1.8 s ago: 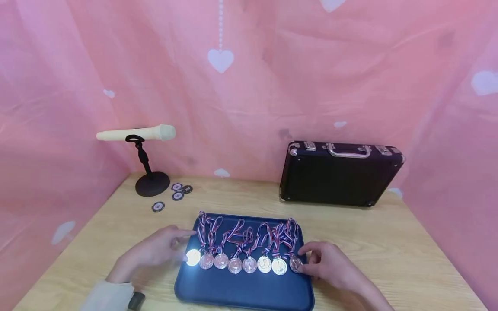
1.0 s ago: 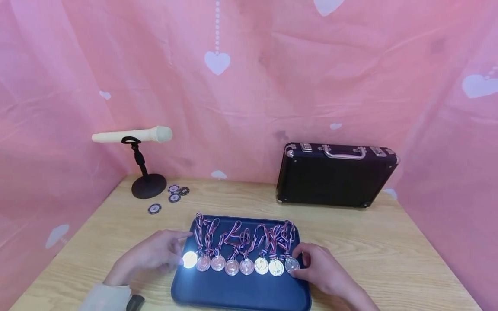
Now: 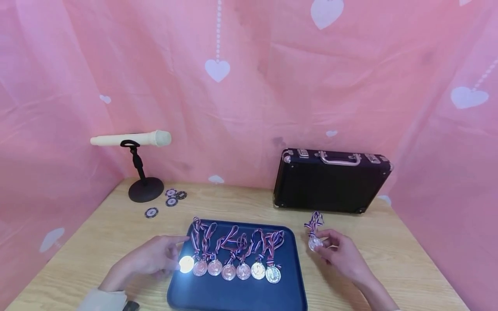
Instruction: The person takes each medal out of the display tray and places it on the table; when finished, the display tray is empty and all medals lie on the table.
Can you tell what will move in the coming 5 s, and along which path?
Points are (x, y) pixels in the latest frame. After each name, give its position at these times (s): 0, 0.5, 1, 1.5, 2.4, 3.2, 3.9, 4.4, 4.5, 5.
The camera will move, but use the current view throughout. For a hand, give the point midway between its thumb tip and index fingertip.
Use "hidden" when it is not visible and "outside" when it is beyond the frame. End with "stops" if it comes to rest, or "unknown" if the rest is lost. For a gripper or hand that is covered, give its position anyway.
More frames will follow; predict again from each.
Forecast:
medal with striped ribbon: (315, 244) (310, 261) (312, 261) hidden hidden hidden (312, 262) stops
medal with striped ribbon: (273, 275) (273, 275) (273, 275) (273, 275) (277, 269) (284, 253) (305, 229) (333, 232) (330, 245) (329, 259)
right hand: (321, 245) (322, 261) (319, 264) (310, 256) (286, 273) (290, 254) (312, 228) (341, 232) (338, 243) (335, 258)

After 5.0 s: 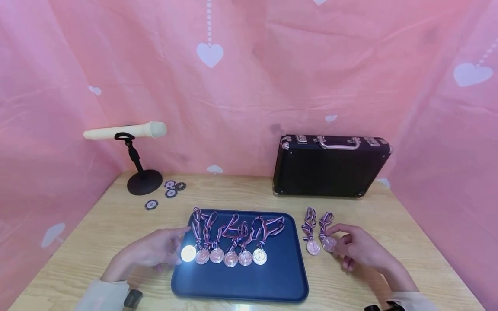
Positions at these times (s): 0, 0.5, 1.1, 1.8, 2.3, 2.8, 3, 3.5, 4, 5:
medal with striped ribbon: (260, 257) (260, 257) (260, 257) (260, 256) (271, 257) (278, 253) (280, 248) (295, 228) (332, 210) (341, 247)
right hand: (335, 243) (335, 250) (313, 243) (270, 260) (280, 260) (283, 256) (283, 251) (299, 229) (337, 207) (353, 244)

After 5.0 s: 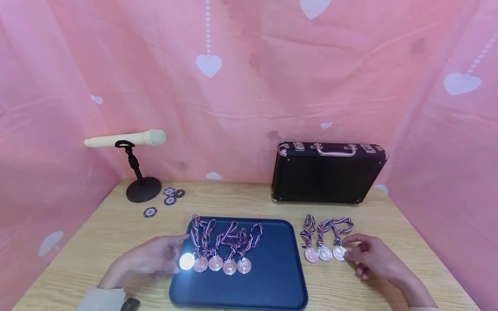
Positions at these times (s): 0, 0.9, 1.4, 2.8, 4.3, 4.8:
medal with striped ribbon: (244, 265) (244, 265) (244, 265) (257, 261) (310, 228) (361, 232)
right hand: (352, 250) (348, 256) (318, 245) (264, 263) (317, 226) (365, 232)

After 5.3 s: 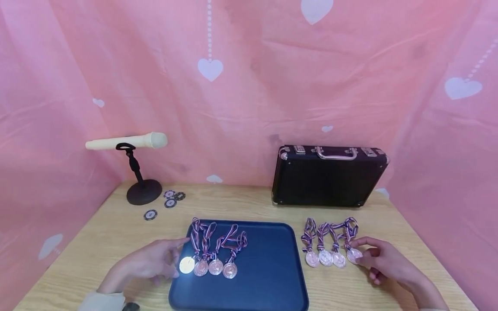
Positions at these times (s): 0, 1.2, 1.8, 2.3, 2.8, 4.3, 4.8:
medal with striped ribbon: (230, 270) (230, 270) (230, 270) (230, 269) (239, 267) (271, 259) (293, 244)
right hand: (358, 254) (333, 243) (253, 269) (241, 270) (245, 269) (277, 256) (298, 240)

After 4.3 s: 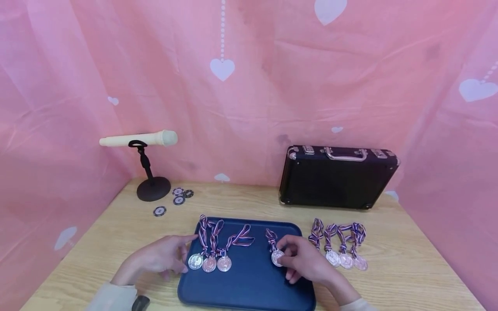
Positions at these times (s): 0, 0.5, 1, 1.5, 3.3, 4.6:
medal with striped ribbon: (278, 257) (300, 243) (345, 237) (379, 243) (375, 264) (375, 264)
right hand: (283, 256) (305, 240) (349, 235) (387, 243) unknown

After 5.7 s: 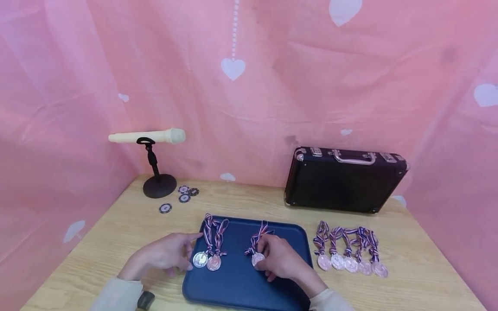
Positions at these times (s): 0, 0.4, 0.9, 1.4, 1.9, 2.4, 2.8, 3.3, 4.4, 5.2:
medal with striped ribbon: (258, 260) (265, 259) (280, 247) (296, 240) (321, 229) (376, 232) (400, 243) (393, 267) hidden (392, 270)
right hand: (264, 263) (270, 261) (283, 246) (298, 238) (325, 227) (381, 230) (402, 241) (402, 263) (354, 242) (226, 265)

